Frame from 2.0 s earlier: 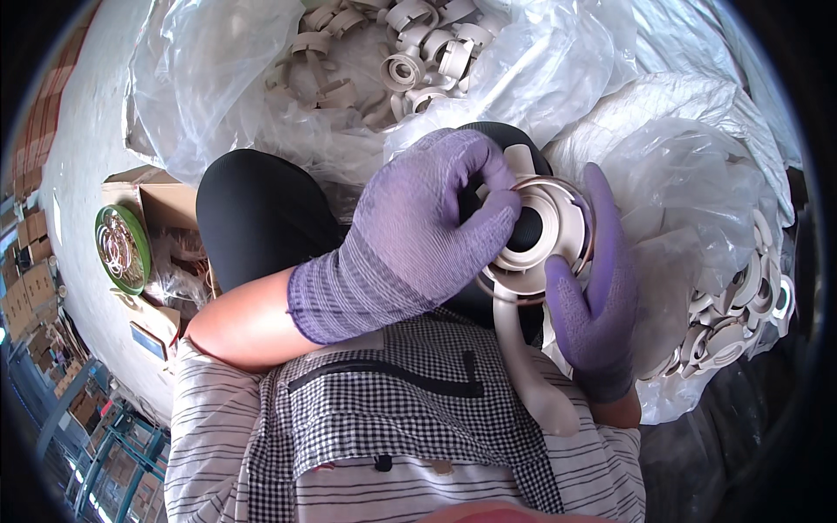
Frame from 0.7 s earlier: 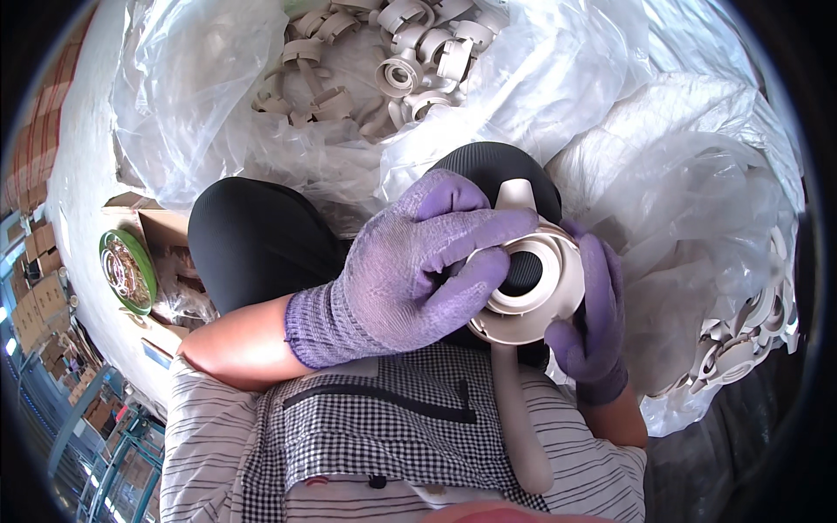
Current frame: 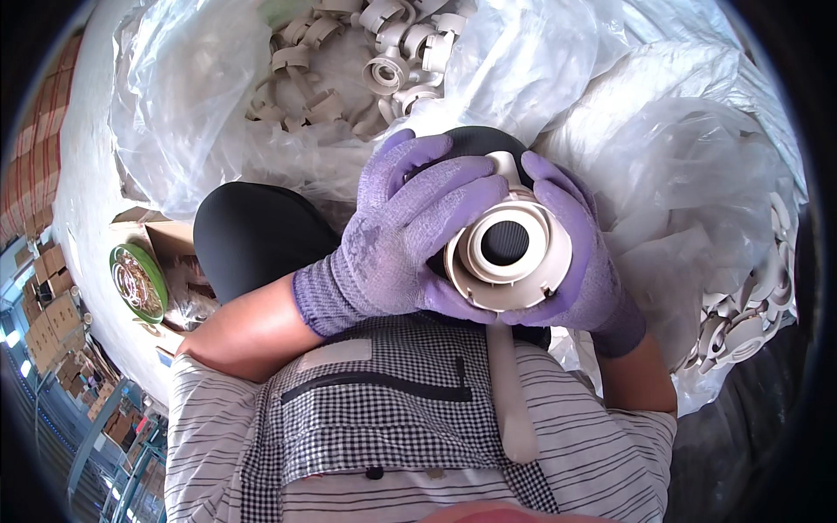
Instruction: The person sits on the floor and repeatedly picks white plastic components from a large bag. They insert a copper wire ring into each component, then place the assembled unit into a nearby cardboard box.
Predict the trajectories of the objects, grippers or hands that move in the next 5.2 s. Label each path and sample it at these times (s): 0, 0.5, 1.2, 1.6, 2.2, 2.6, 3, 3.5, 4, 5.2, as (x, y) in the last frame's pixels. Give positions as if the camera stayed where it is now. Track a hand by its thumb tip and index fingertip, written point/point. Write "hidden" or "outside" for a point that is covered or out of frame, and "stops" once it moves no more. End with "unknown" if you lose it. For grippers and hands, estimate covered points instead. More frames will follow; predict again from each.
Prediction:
white plastic lid with handle: (507, 254) (499, 224) (576, 356) (587, 448) (613, 410) (513, 442) (504, 405) (531, 360) (773, 308) hidden
copper ring: (506, 251) (499, 224) (579, 332) (589, 445) (625, 398) (530, 436) (517, 398) (538, 349) hidden hidden
left hand: (482, 273)/(496, 183) (492, 280)/(494, 158) (508, 428)/(472, 420) (512, 517)/outside (515, 454)/(490, 450) (468, 457)/(443, 467) (476, 407)/(464, 403) (481, 372)/(499, 346) (434, 321)/(438, 267) (255, 277)/(254, 276)
right hand: (498, 307)/(522, 181) (485, 281)/(521, 146) (600, 321)/(583, 235) (541, 377)/(520, 263) (558, 377)/(559, 252) (557, 399)/(614, 443) (527, 379)/(575, 412) (550, 342)/(606, 351) (769, 314)/(781, 311) (560, 217)/(566, 179)

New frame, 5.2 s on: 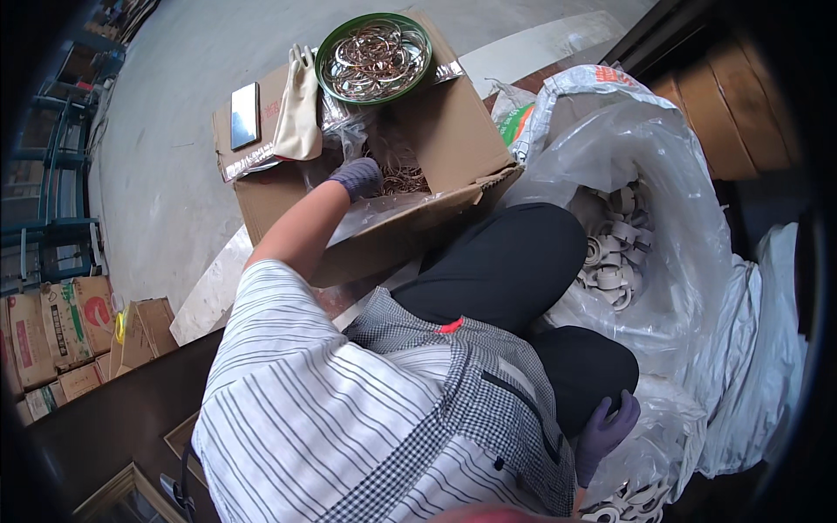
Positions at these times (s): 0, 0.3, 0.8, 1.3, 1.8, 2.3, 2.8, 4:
bunch of copper rings: hidden hidden hidden hidden hidden (400, 191) (407, 175) (629, 417)
left hand: (379, 189)/(374, 185) (392, 188)/(395, 162) (403, 198)/(410, 172) (407, 183)/(413, 171) (400, 203)/(390, 181) (386, 199)/(381, 189) (386, 172)/(384, 155) (591, 278)/(596, 261)
right hand: (610, 405)/(625, 395) (610, 398)/(627, 391) (613, 398)/(626, 393) (612, 400)/(626, 395) (610, 402)/(624, 397) (611, 399)/(625, 391) (608, 392)/(624, 384) (650, 394)/(653, 382)

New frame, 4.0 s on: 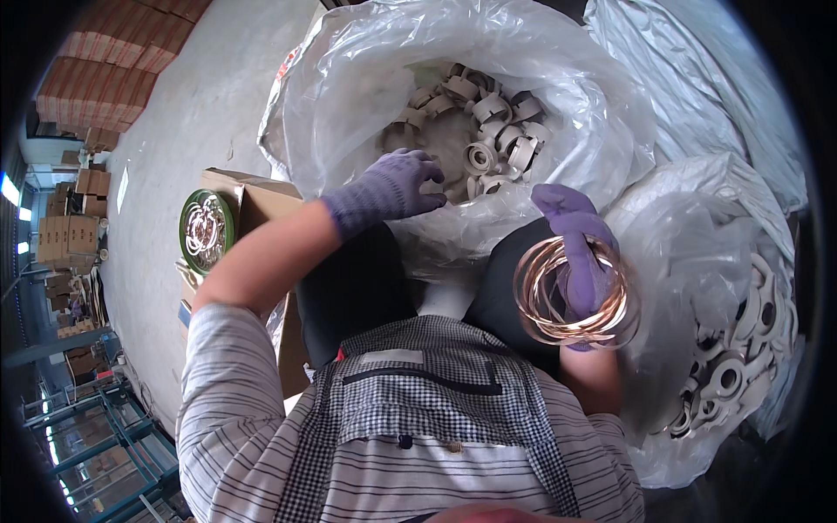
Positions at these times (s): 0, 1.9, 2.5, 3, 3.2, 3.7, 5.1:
bunch of copper rings: (572, 290) (590, 238) (612, 265) (593, 310) (597, 309) (615, 340) (600, 365)
white plastic lid with handle: hidden (554, 177) (532, 236) (547, 281) stops
copper ring: hidden hidden hidden (557, 271) (555, 249) (567, 254) (597, 268)
left hand: (437, 199)/(436, 179) (549, 212)/(556, 201) (533, 285)/(529, 189) (533, 322)/(556, 266) (534, 265)/(549, 262) (494, 231)/(546, 241) (465, 205)/(556, 252)
right hand: (575, 238)/(560, 224) (577, 202)/(597, 180) (600, 223)/(599, 212) (583, 259)/(582, 233) (586, 255)/(582, 229) (668, 341)/(665, 293) (630, 320)/(621, 282)

